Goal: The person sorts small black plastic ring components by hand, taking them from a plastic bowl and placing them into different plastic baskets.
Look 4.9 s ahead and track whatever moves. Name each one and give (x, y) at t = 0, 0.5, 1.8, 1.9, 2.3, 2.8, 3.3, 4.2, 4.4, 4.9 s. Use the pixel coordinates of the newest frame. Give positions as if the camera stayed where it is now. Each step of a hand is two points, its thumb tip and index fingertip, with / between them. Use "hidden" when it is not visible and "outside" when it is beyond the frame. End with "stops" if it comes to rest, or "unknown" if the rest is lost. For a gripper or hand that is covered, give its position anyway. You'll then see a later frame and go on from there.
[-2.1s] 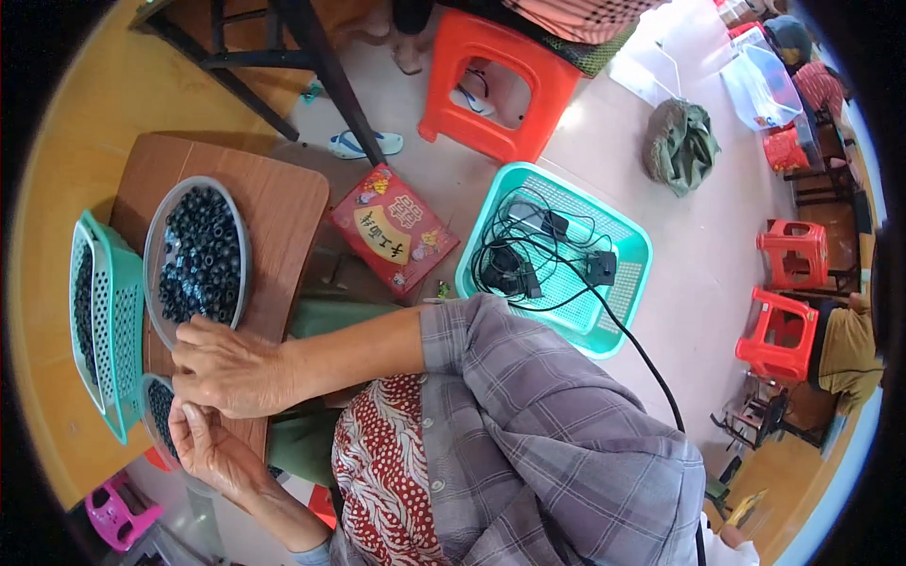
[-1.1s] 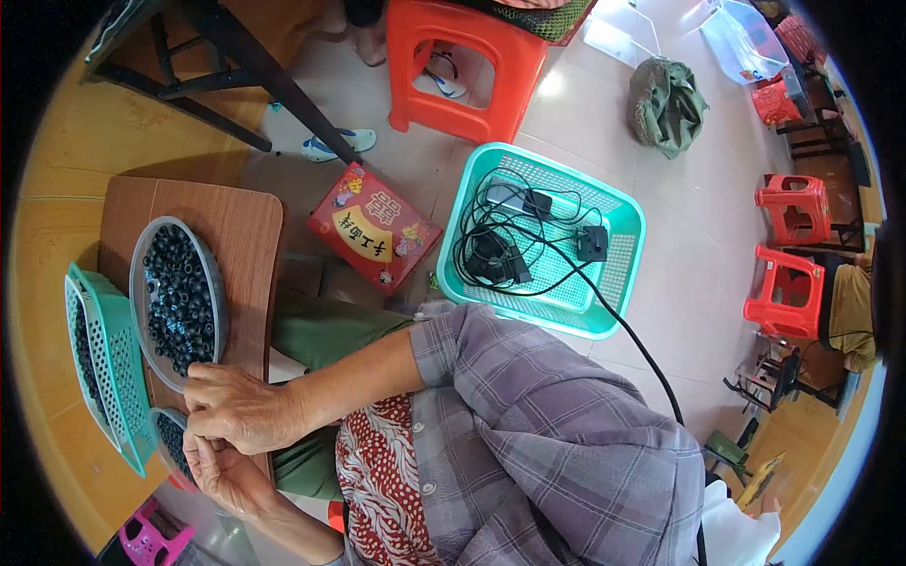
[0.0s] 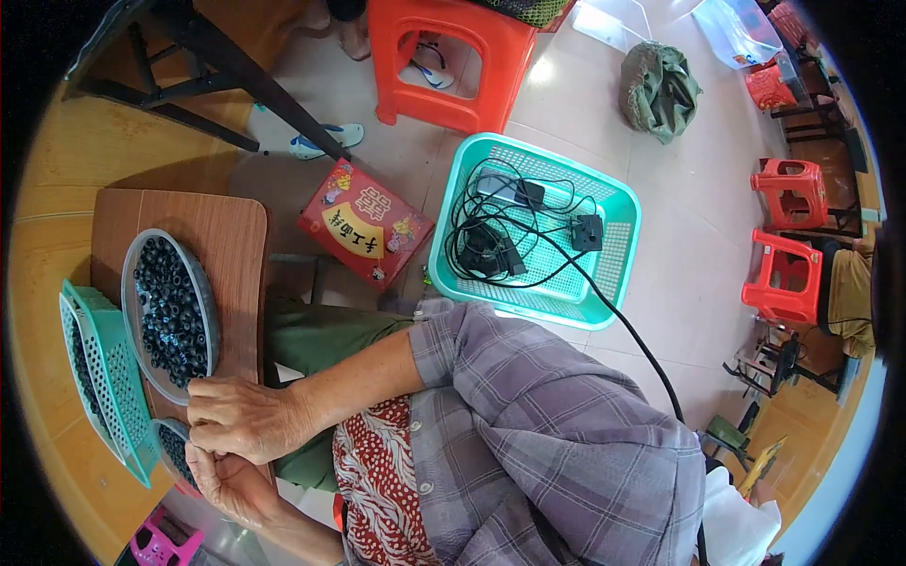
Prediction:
black plastic ring: hidden hidden (210, 431) (209, 433) (213, 418) (208, 426) (197, 423) (208, 419) (220, 418) (222, 417)
left hand: (196, 456)/(193, 440) (190, 432)/(192, 418) (203, 438)/(200, 424) (204, 441)/(201, 426) (219, 428)/(206, 422) (218, 432)/(202, 427) (209, 425)/(189, 421) (207, 429)/(202, 419) (217, 426)/(214, 418) (220, 424)/(217, 417)
right hand: (218, 453)/(220, 442) (211, 426)/(213, 418) (219, 435)/(227, 423) (219, 438)/(226, 426) (223, 410)/(208, 404) (228, 417)/(202, 422) (212, 413)/(188, 417) (173, 342)/(156, 349) (165, 330)/(154, 334) (173, 326)/(170, 330)

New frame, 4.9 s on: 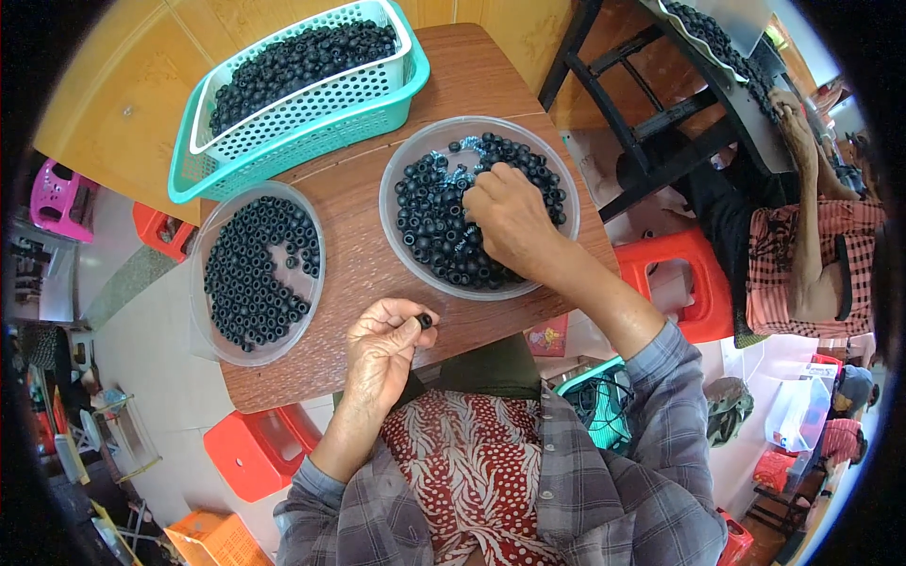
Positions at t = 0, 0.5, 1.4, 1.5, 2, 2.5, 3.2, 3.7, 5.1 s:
black plastic ring: (423, 321) (423, 324) hidden hidden hidden hidden hidden (455, 253) (443, 308)
small bluish metal spring: hidden (476, 229) (466, 246) (468, 240) (465, 237) (470, 234) hidden hidden hidden
left hand: (412, 322)/(414, 313) (410, 322)/(415, 314) (457, 255)/(462, 236) (459, 251)/(464, 233) (462, 253)/(461, 238) (468, 246)/(467, 235) (467, 238)/(461, 235) (448, 256)/(443, 240) (444, 320)/(432, 303)
right hand: (479, 218)/(475, 216) (480, 220)/(474, 217) (476, 246)/(475, 239) (476, 241)/(476, 234) (479, 238)/(478, 234) (480, 239)/(480, 240) (490, 234)/(490, 225) (477, 259)/(478, 250) (451, 306)/(461, 303)

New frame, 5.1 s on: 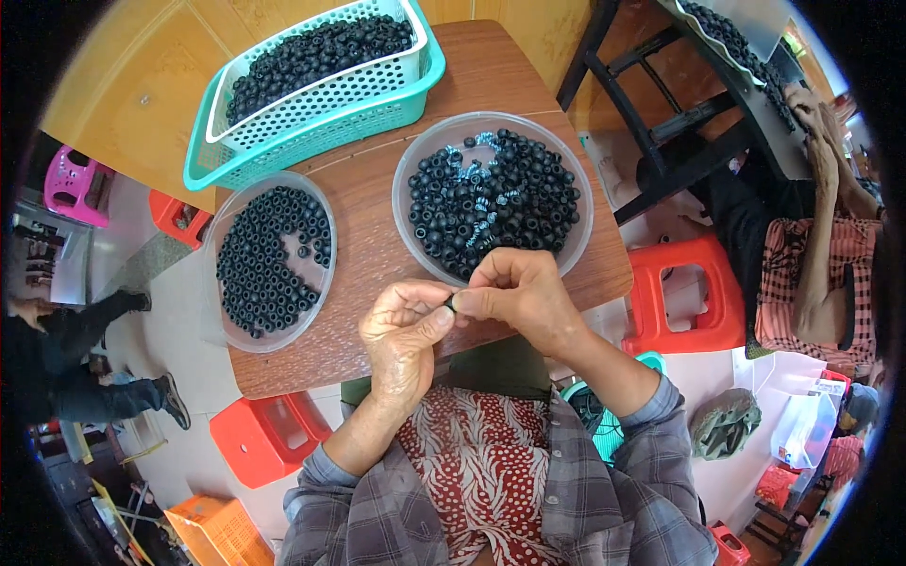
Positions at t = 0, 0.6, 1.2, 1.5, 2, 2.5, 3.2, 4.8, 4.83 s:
black plastic ring: (450, 303) (443, 304) (442, 299) (436, 302) (439, 294) (439, 286) (442, 269) (457, 285) (459, 285)
left hand: (450, 315)/(439, 296) (434, 311)/(429, 296) (436, 308)/(429, 292) (427, 309)/(421, 293) (430, 302)/(421, 282) (438, 299)/(423, 281) (433, 279)/(420, 265) (446, 290)/(436, 283) (447, 290)/(437, 282)
right hand: (458, 300)/(469, 299) (490, 142)/(486, 142) (487, 160)/(485, 159) (480, 182)/(486, 172) (459, 298)/(454, 282) (452, 282)/(453, 281) (455, 283)/(456, 264) (464, 301)/(468, 273) (461, 299)/(467, 271)

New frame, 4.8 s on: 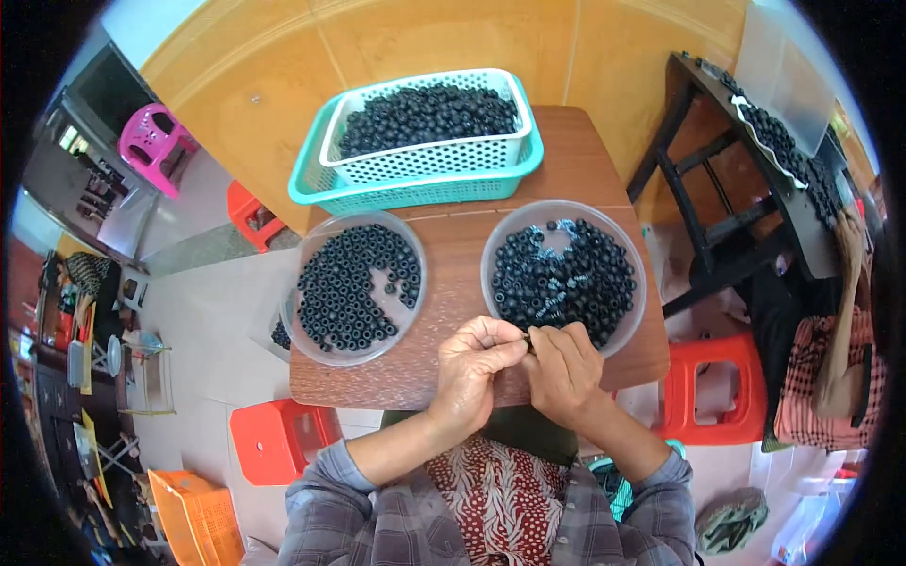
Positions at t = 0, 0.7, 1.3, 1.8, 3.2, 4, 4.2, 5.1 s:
black plastic ring: hidden hidden hidden (549, 300) (534, 265) (512, 305) (515, 309) (536, 311)
left hand: (517, 343)/(511, 335) (437, 169)/(432, 152) (522, 282)/(523, 272) (547, 311)/(543, 292) (525, 269)/(521, 263) (496, 304)/(499, 297) (499, 307)/(504, 301) (529, 317)/(529, 311)
right hand: (527, 353)/(538, 330) (607, 316)/(610, 300) (591, 330)/(594, 317) (552, 317)/(559, 302) (542, 279)/(541, 265) (564, 312)/(555, 307) (564, 312)/(555, 309) (542, 317)/(554, 317)

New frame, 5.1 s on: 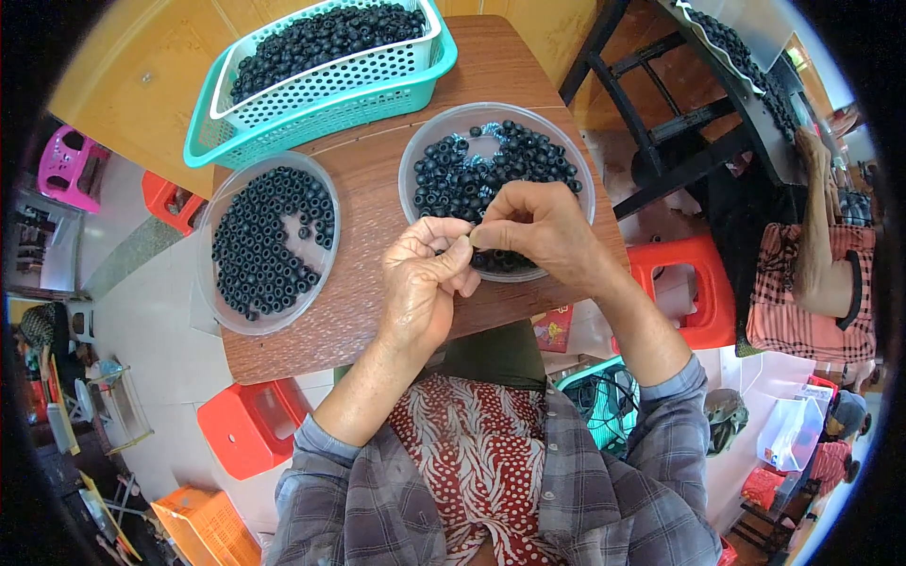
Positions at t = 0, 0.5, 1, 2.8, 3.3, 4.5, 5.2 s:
black plastic ring: (471, 231) (454, 209) (453, 191) (484, 252) (480, 248) (472, 243) (478, 254)
left hand: (464, 240)/(463, 233) (438, 211)/(445, 201) (434, 201)/(443, 189) (475, 258)/(464, 237) (468, 258)/(466, 236) (460, 252)/(458, 235) (476, 266)/(462, 254)
right hand: (480, 237)/(494, 235) (495, 206)/(496, 206) (446, 235)/(451, 224) (504, 255)/(505, 243) (497, 259)/(498, 241) (482, 267)/(486, 234) (487, 266)/(490, 253)

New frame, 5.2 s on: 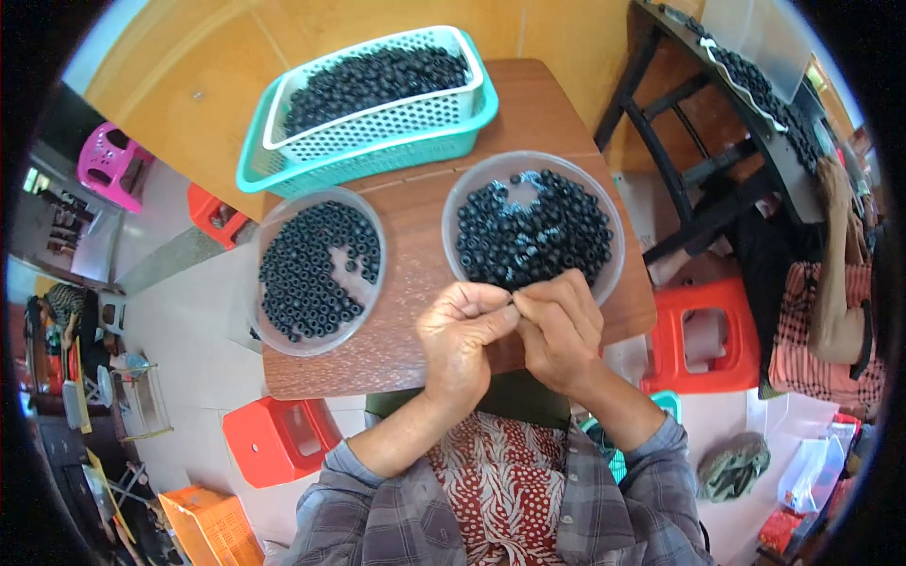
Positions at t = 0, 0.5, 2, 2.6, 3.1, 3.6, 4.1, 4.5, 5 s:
black plastic ring: hidden hidden hidden (507, 259) (505, 282) (500, 284) (508, 292) (490, 328) (490, 336)
left hand: (508, 310)/(496, 299) (381, 146)/(368, 137) (473, 242)/(475, 230) (500, 260)/(496, 251) (489, 278)/(489, 272) (478, 277)/(482, 275) (493, 290)/(493, 282) (484, 327)/(483, 319) (480, 333)/(479, 327)
right hand: (519, 311)/(522, 300) (555, 278)/(569, 241) (512, 199)/(514, 193) (521, 270)/(520, 256) (518, 286)/(514, 274) (512, 293)/(508, 277) (514, 289)/(515, 281) (548, 276)/(547, 265) (507, 282)/(516, 276)

